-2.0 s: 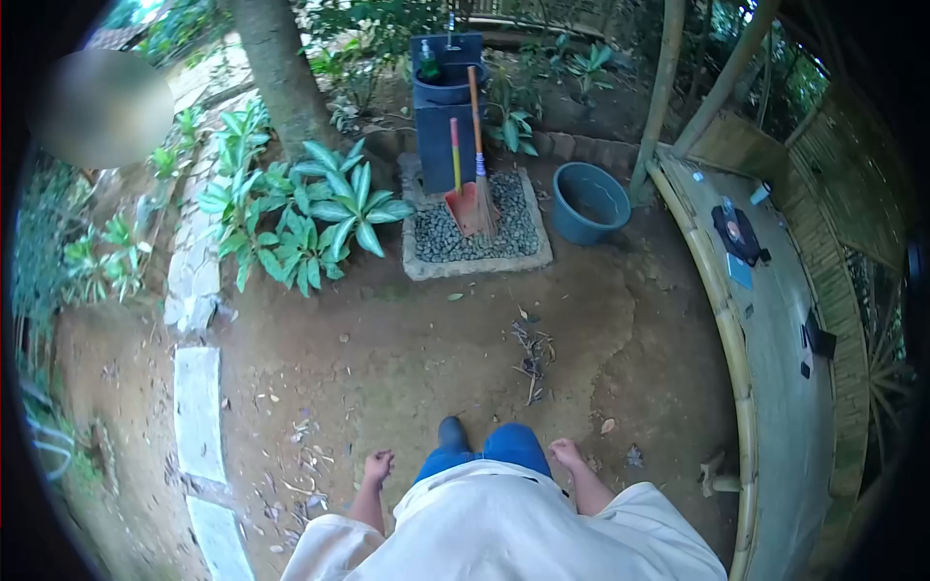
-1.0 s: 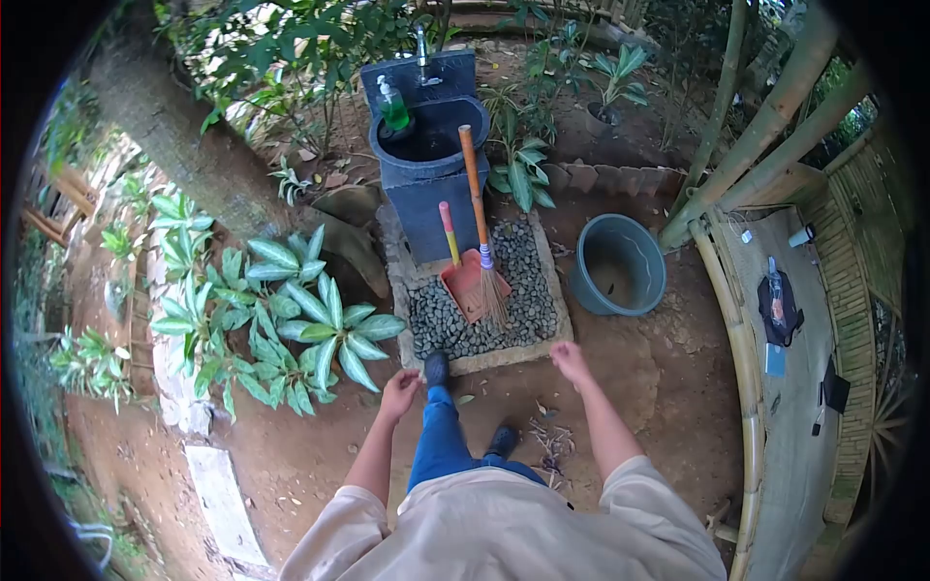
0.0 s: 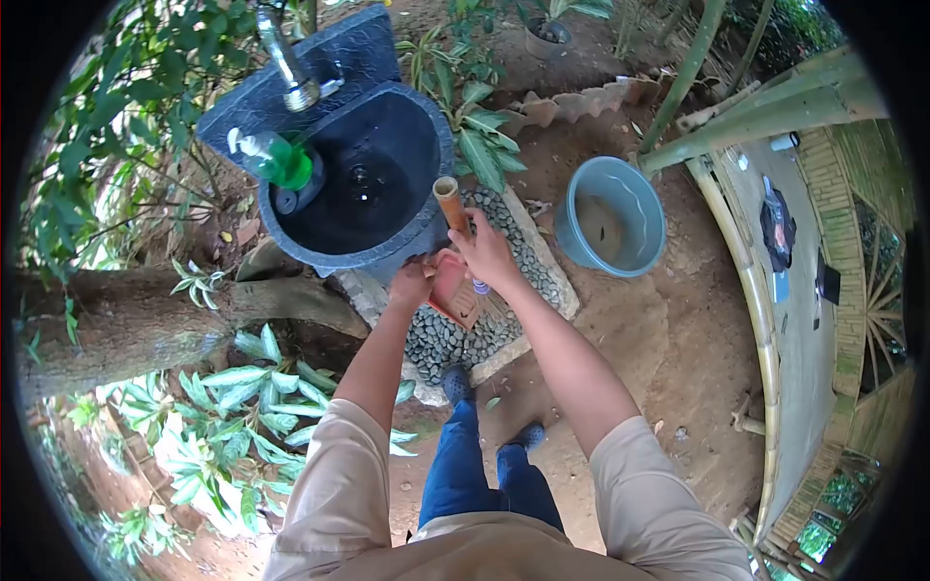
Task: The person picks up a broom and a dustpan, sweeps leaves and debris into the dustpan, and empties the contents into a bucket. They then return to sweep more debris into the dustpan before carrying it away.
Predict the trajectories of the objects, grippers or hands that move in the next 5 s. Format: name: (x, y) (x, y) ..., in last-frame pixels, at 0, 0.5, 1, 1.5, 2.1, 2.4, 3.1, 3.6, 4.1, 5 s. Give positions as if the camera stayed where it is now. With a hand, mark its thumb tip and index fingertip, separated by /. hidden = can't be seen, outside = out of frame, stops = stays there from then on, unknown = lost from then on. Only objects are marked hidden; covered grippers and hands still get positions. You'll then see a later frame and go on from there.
stick broom with orange bamboo handle: (468, 250) (524, 295) (555, 385) (591, 449) (588, 481) (575, 485) (542, 478) (542, 503) (583, 487) (573, 496)
orange dustpan with yellow handle: (452, 288) (457, 290) (459, 314) (480, 390) (511, 431) (507, 443) (454, 447) (454, 450) (484, 437) (520, 422)
left hand: (434, 275)/(425, 252) (446, 301)/(439, 291) (485, 390)/(472, 380) (494, 488)/(478, 484) (517, 543)/(506, 539) (504, 555)/(493, 552) (467, 549)/(459, 547) (471, 549)/(462, 546) (505, 544)/(497, 541) (543, 517)/(532, 511)
right hand: (452, 237)/(463, 218) (563, 283)/(545, 290) (626, 466)/(618, 450) (631, 559)/(628, 538) (594, 576)/(600, 562) outside/(591, 573) (575, 575)/(583, 560) outside outside/(601, 573) outside

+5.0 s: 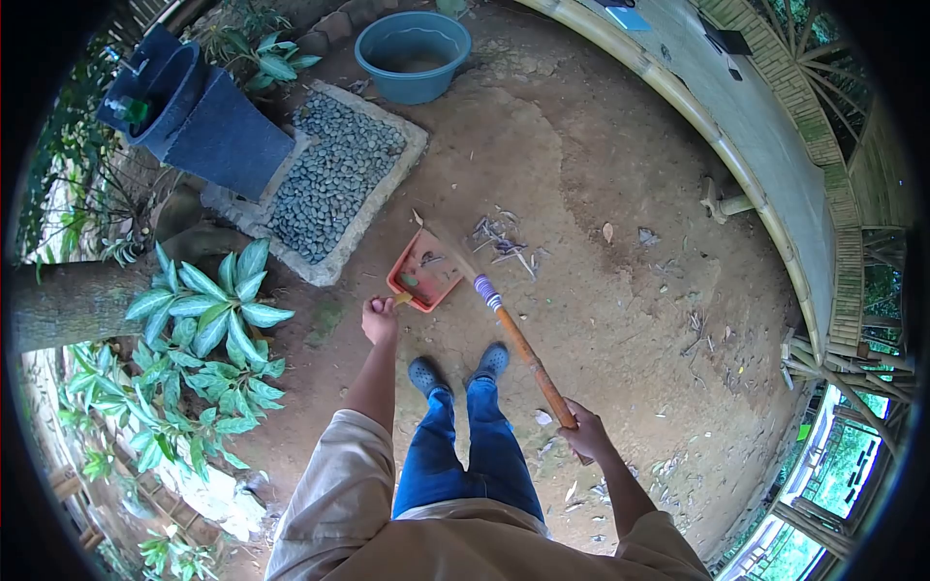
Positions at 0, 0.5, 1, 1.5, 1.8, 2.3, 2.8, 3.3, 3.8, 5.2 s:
stick broom with orange bamboo handle: (506, 320) (494, 279) (479, 334) (498, 315) (483, 352) (475, 329) (463, 385) (530, 352) (586, 295) (533, 371)
orange dustpan with yellow handle: (424, 272) (409, 282) (395, 295) (384, 316) (384, 319) (384, 320) (382, 323) (418, 303) (469, 286) (452, 282)
pile of twigs and dry leaves: (503, 240) (503, 240) (503, 240) (503, 240) (503, 240) (503, 240) (503, 240) (503, 240) (503, 240) (467, 286)
left hand: (390, 299)/(376, 297) (369, 309)/(356, 307) (358, 322)/(345, 318) (344, 344)/(330, 340) (342, 347)/(330, 344) (344, 348)/(331, 344) (342, 348)/(330, 345) (376, 326)/(364, 319) (425, 299)/(411, 292) (422, 289)/(415, 279)
right hand: (560, 431)/(564, 399) (538, 371)/(542, 336) (556, 436)/(553, 401) (541, 411)/(546, 377) (548, 439)/(545, 405) (534, 431)/(535, 396) (556, 472)/(546, 437) (558, 458)/(566, 424) (598, 383)/(613, 355) (552, 467)/(567, 437)

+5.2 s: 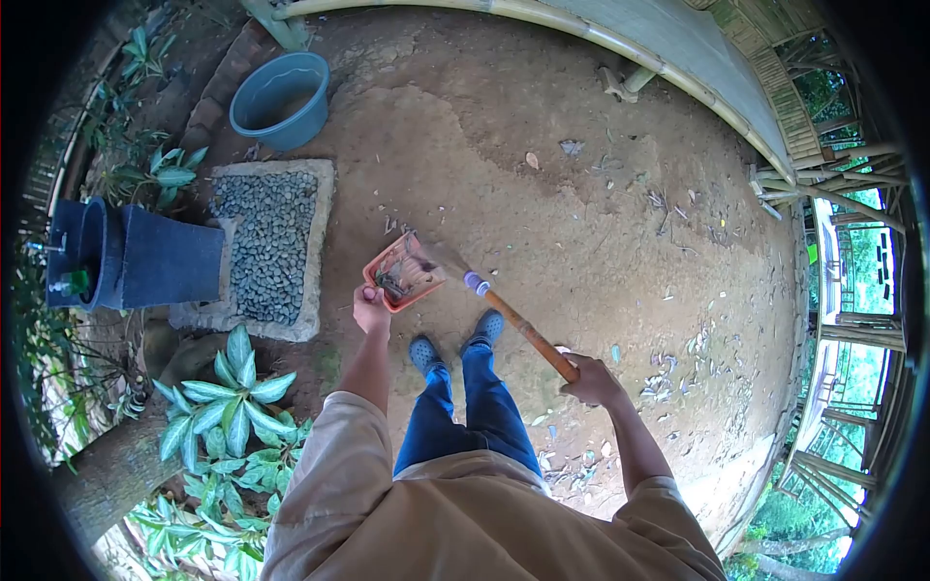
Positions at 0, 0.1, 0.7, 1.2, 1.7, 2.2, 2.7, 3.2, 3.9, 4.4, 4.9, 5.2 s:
stick broom with orange bamboo handle: (504, 309) (498, 308) (513, 267) (484, 288) (460, 262) (455, 276) (421, 249) (424, 267) (412, 322) (384, 268) (392, 327) (410, 303)
orange dustpan with yellow handle: (403, 272) (402, 272) (389, 282) (383, 283) (362, 285) (364, 292) (344, 296) (341, 298) (342, 319) (330, 323) stops
pile of twigs and dry leaves: (410, 267) (403, 274) (393, 284) (391, 285) (371, 285) (372, 295) (357, 301) (357, 300) (365, 323) (355, 325) stops
left hand: (381, 291)/(370, 286) (381, 292)/(370, 286) (361, 300)/(349, 296) (347, 302)/(336, 298) (337, 309)/(325, 306) (324, 318)/(312, 318) (321, 323)/(309, 325) (314, 333)/(304, 334) (320, 353)/(310, 354) (306, 367)/(296, 369) (308, 371)/(298, 374) (312, 374)/(303, 376)
right hand: (566, 385)/(567, 352) (573, 392)/(574, 359) (554, 343)/(555, 315) (562, 370)/(559, 335) (519, 330)/(512, 301) (542, 347)/(535, 316) (485, 305)/(476, 282) (524, 335)/(514, 301) (528, 369)/(514, 338) (479, 324)/(466, 293) (500, 364)/(483, 336) (517, 362)/(505, 331)

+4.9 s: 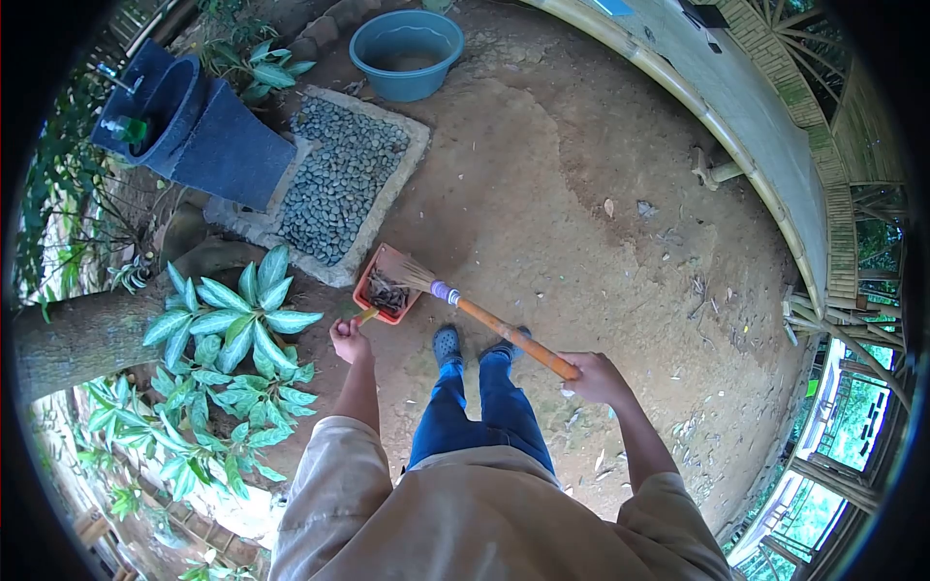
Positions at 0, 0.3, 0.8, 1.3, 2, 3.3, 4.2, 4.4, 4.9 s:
stick broom with orange bamboo handle: (480, 314) (504, 299) (487, 317) (509, 322) (562, 228) outside outside outside outside
orange dustpan with yellow handle: (387, 286) (395, 285) (392, 285) (405, 284) (441, 201) outside outside outside outside
pile of twigs and dry leaves: (385, 293) (391, 291) (389, 292) (394, 290) (419, 209) outside outside outside outside
left hand: (353, 321)/(341, 320) (357, 326)/(346, 324) (360, 324)/(349, 321) (365, 311)/(353, 309) (371, 191)/(354, 189) outside outside outside outside
right hand: (568, 383)/(560, 354) (581, 386)/(579, 356) (567, 393)/(560, 363) (596, 410)/(590, 377) (630, 364)/(634, 325) (580, 39)/(582, 33) (579, 41)/(572, 28) (592, 50)/(586, 41) (563, 34)/(559, 22)

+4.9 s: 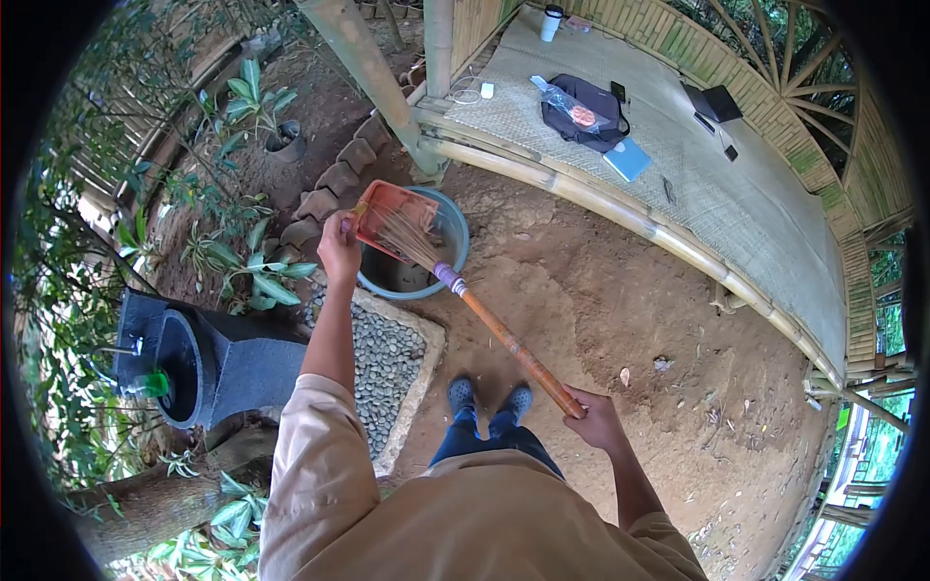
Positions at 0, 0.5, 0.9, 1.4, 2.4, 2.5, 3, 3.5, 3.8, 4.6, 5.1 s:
stick broom with orange bamboo handle: (482, 312) (472, 311) (497, 318) (503, 326) (629, 418) (644, 432) (692, 496) (703, 483) (703, 463) (698, 445) (688, 451)
orange dustpan with yellow handle: (392, 221) (387, 226) (378, 218) (385, 223) (534, 352) (561, 368) (666, 434) (686, 423) (684, 395) (673, 377) (673, 380)
pile of twigs and dry leaves: (413, 234) (411, 274) (411, 274) (411, 274) hidden hidden hidden hidden hidden hidden hidden
left hand: (352, 224)/(350, 216) (354, 227)/(352, 219) (346, 218)/(344, 209) (347, 216)/(345, 208) (488, 274)/(473, 254) (522, 297)/(510, 277) (660, 388)/(661, 376) (687, 383)/(690, 371) (676, 369)/(678, 358) (659, 368)/(660, 359) (662, 368)/(663, 364)
right hand: (566, 420)/(566, 386) (564, 418)/(563, 383) (585, 427)/(584, 394) (578, 434)/(580, 402) (628, 524)/(640, 500) (633, 534)/(645, 512) (653, 562)/(664, 549) (669, 543)/(678, 533) (677, 524)/(685, 515) (682, 502)/(688, 492) (681, 516)/(685, 505)

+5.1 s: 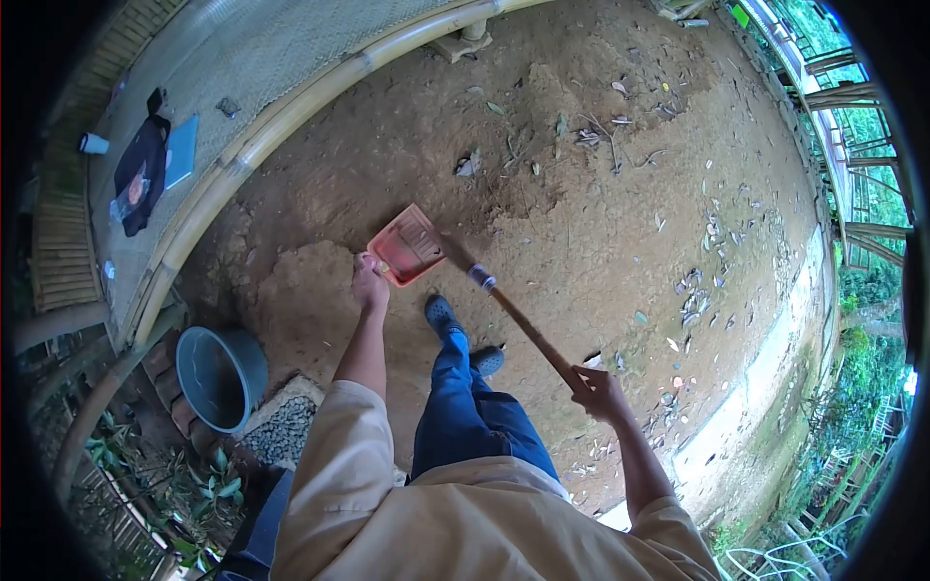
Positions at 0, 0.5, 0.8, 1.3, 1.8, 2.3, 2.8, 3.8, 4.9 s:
stick broom with orange bamboo handle: (507, 305) (537, 282) (527, 273) (501, 312) (514, 274) (484, 308) (507, 289) (499, 308) (563, 194)
orange dustpan with yellow handle: (405, 247) (409, 253) (395, 258) (393, 256) (388, 253) (376, 259) (374, 274) (371, 287) (445, 186)
pale brown dry leaf: (446, 218) (446, 218) (446, 218) (419, 227) (419, 226) (406, 236) (406, 241) (370, 314) (439, 211)
left hand: (371, 262)/(368, 257) (363, 276)/(358, 270) (358, 277)/(356, 272) (356, 271)/(349, 265) (342, 271)/(336, 264) (340, 282)/(335, 274) (322, 296)/(317, 289) (327, 302)/(316, 297) (407, 203)/(401, 196)
right hand: (575, 397)/(577, 368) (591, 396)/(597, 365) (571, 381)/(579, 352) (589, 418)/(589, 386) (575, 373)/(578, 341) (576, 392)/(571, 359) (576, 386)/(578, 353) (577, 405)/(578, 372) (601, 277)/(606, 255)

